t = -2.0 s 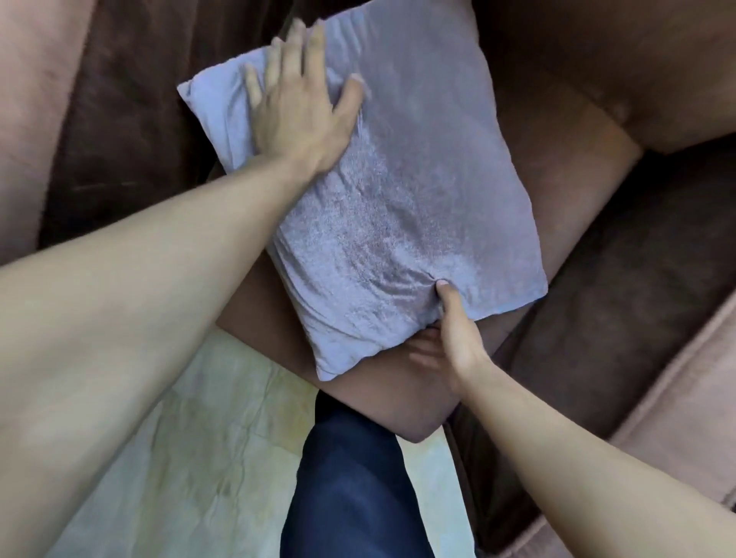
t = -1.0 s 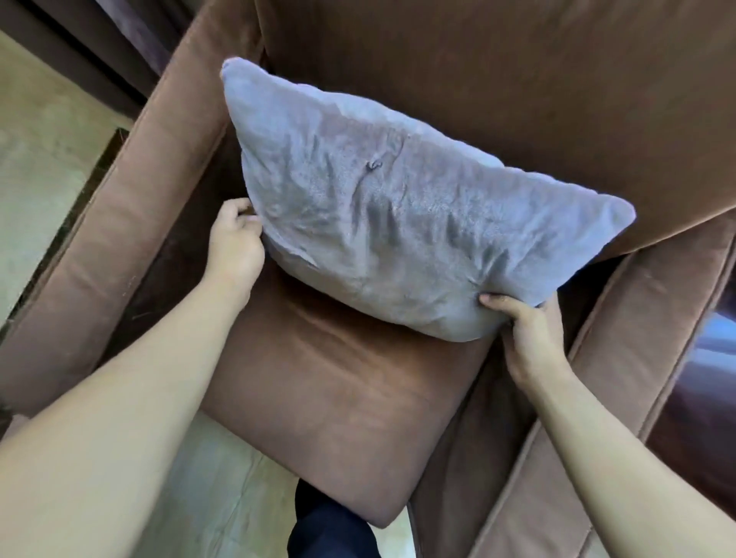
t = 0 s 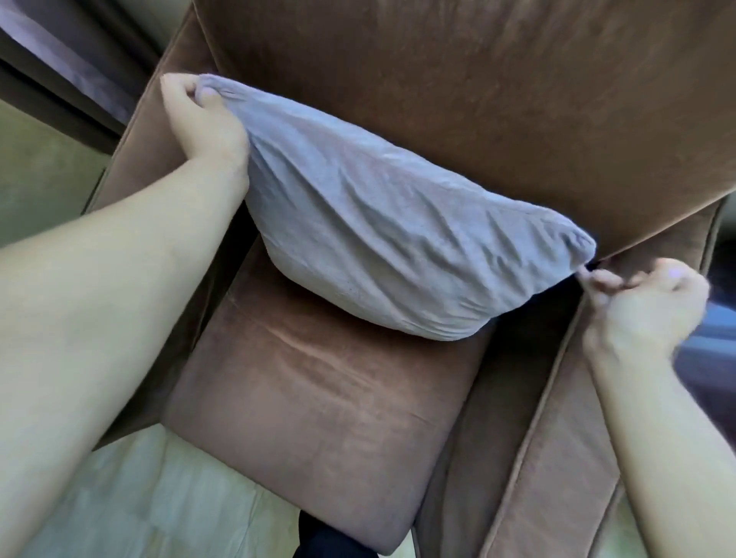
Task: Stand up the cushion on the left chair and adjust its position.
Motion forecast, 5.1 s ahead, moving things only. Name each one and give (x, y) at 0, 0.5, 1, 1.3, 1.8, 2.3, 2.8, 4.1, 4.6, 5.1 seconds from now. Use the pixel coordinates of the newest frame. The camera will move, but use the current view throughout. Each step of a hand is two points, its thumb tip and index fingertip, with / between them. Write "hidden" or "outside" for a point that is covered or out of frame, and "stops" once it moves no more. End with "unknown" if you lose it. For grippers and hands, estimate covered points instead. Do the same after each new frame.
wrinkled gray velvet cushion: (383, 227) (379, 220) (388, 211) (360, 220) (348, 238) (356, 225) (352, 220) (367, 209) (388, 223) (393, 238)

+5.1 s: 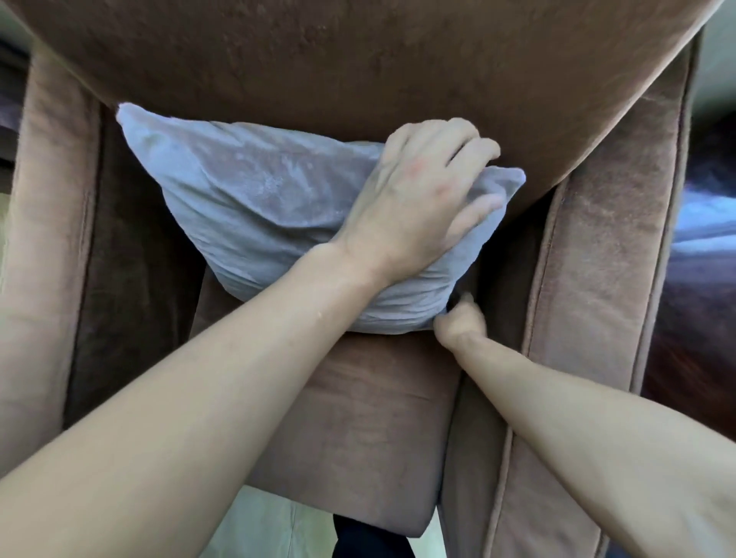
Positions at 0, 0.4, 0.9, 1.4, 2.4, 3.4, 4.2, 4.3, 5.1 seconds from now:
wrinkled gray velvet cushion: (316, 219) (328, 225) (323, 221) (325, 216) (319, 216) (322, 225) (322, 225) (322, 225) (333, 206)
left hand: (483, 185)/(470, 161) (160, 237)/(146, 214) (120, 145)/(127, 152) (110, 135)/(114, 129) (87, 121)/(102, 118) (493, 443)/(427, 391) (369, 502)/(325, 423) (338, 412)/(304, 349) (200, 146)/(128, 131)
right hand: (438, 307)/(455, 300) (469, 251)/(493, 199) (502, 190)/(498, 174) (513, 182)/(523, 159) (536, 142)/(518, 141) (532, 411)/(529, 345) (456, 536)/(469, 426) (430, 447)/(432, 358) (444, 225)/(423, 156)

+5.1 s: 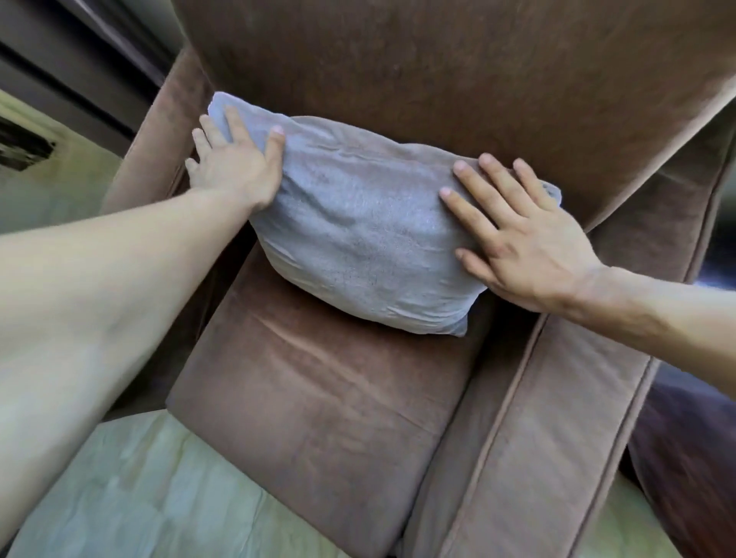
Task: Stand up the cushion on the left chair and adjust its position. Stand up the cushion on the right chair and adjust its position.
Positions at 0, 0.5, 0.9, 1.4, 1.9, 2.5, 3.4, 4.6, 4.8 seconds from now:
wrinkled gray velvet cushion: (374, 221) (366, 206) (366, 206) (366, 206) (366, 206) hidden hidden hidden hidden
left hand: (279, 138)/(230, 117) (358, 361)/(325, 298) outside/(501, 511) unknown
right hand: (461, 247)/(456, 184) (407, 412)/(434, 329) outside unknown

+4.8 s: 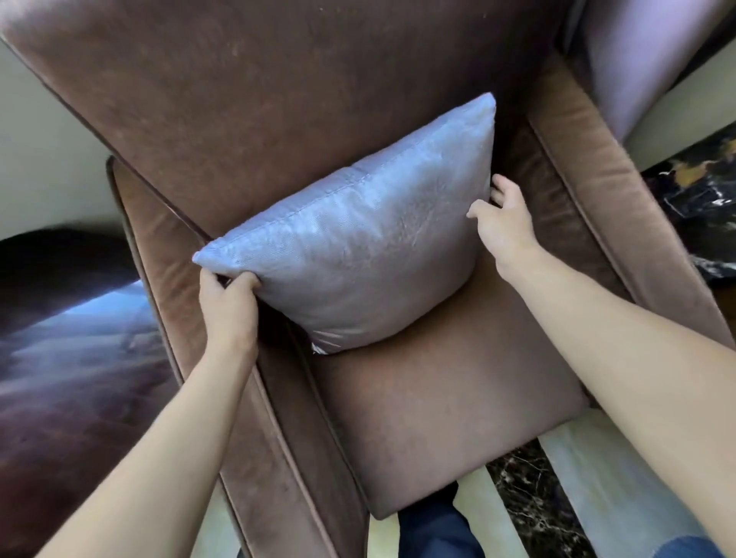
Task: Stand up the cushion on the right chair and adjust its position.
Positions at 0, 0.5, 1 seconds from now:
smooth lavender-gray cushion: (370, 236) (383, 219) (386, 222)
left hand: (254, 285)/(242, 257) (243, 241)/(254, 231) (229, 243)/(238, 234)
right hand: (468, 208)/(487, 173) (506, 166)/(510, 152) (520, 107)/(519, 116)

